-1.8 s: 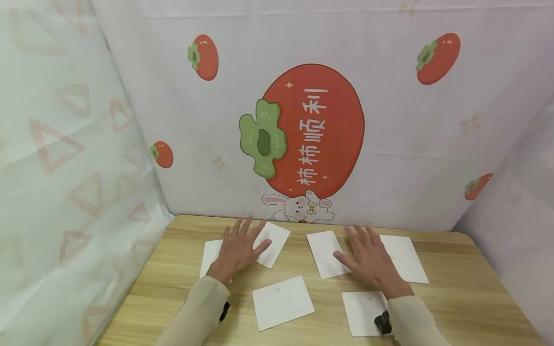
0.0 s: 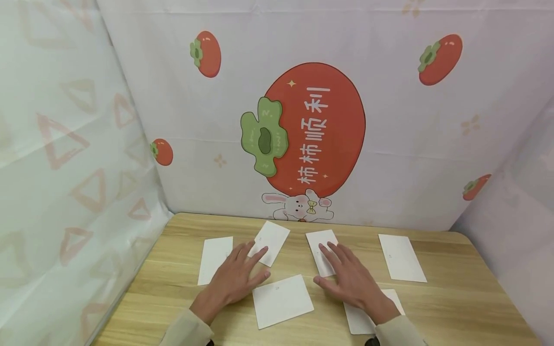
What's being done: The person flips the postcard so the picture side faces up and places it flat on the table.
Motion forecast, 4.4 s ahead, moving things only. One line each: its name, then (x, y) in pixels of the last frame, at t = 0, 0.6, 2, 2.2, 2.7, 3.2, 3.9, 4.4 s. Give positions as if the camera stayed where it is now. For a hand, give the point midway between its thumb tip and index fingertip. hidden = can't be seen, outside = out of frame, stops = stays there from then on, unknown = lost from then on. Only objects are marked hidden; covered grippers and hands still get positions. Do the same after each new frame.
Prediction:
left hand: (267, 262) (269, 274) (270, 302) (270, 305) (268, 312) (266, 312) (263, 312) (259, 312)
right hand: (318, 264) (309, 272) (296, 293) (295, 296) (296, 299) (297, 300) (300, 304) (302, 304)

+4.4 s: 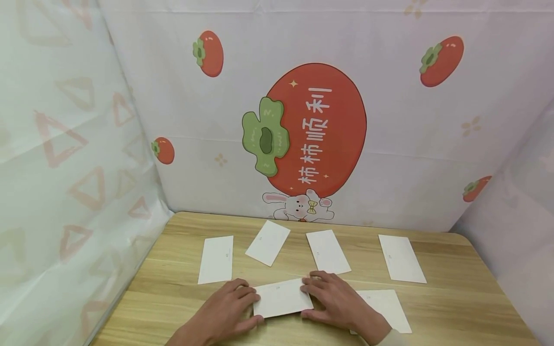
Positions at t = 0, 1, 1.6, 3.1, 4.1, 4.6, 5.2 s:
left hand: (259, 312) (258, 308) (257, 301) (259, 288) (264, 295) (265, 299) (266, 302)
right hand: (302, 303) (305, 303) (305, 297) (305, 286) (301, 294) (302, 297) (301, 300)

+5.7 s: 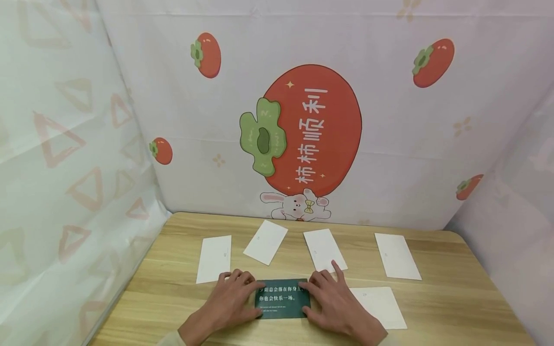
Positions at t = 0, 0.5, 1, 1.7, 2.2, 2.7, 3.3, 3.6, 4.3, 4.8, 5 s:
left hand: (264, 301) (274, 300) (290, 300) (313, 302) (327, 303) (337, 305) (348, 311) (351, 314) (355, 320) stops
right hand: (302, 300) (309, 300) (323, 301) (336, 302) (346, 302) (358, 304) (375, 310) (378, 311) (385, 312) stops

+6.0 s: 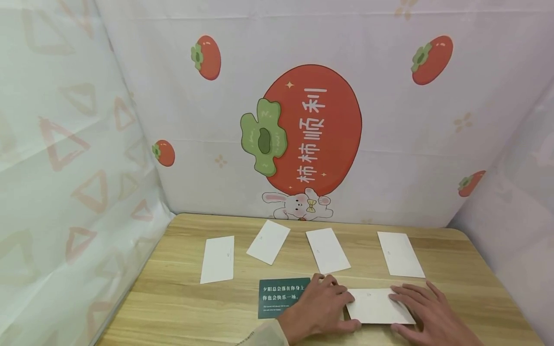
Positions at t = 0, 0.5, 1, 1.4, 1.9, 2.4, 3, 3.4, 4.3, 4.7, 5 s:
left hand: (358, 314) (356, 315) (354, 309) (353, 305) (351, 303) (350, 301) (348, 296) (352, 293) (356, 294) (357, 298) (357, 300)
right hand: (392, 315) (394, 316) (397, 315) (397, 315) (398, 313) (401, 308) (401, 304) (399, 303) (398, 306) stops

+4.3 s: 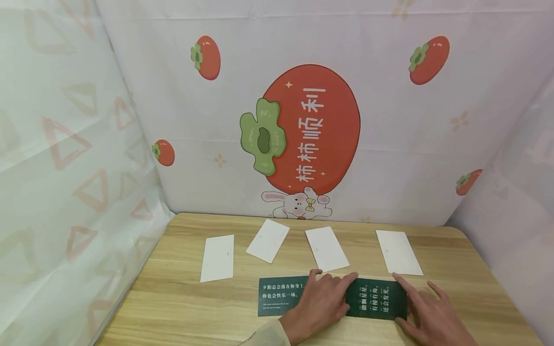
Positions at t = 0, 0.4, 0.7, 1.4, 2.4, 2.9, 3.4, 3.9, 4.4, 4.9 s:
left hand: (355, 292) (356, 296) (356, 298) (357, 304) (355, 309) (353, 307) (345, 294) (333, 280) (325, 271) (320, 263)
right hand: (397, 303) (396, 304) (394, 304) (394, 309) (395, 316) (391, 309) (377, 295) (365, 285) (359, 279) (353, 273)

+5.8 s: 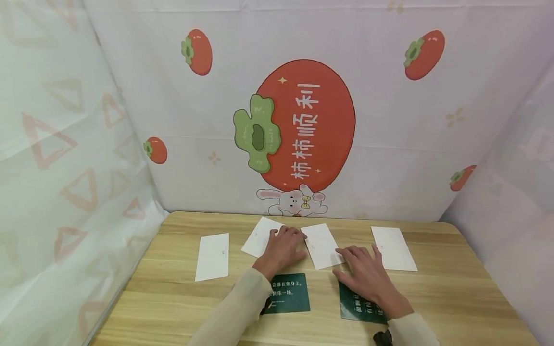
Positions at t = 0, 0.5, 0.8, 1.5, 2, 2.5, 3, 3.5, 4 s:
left hand: (306, 246) (304, 239) (305, 237) (305, 235) (306, 234) (303, 233) stops
right hand: (337, 262) (331, 260) (329, 260) (326, 257) (326, 256) (327, 256) (326, 260) (330, 262) (333, 259)

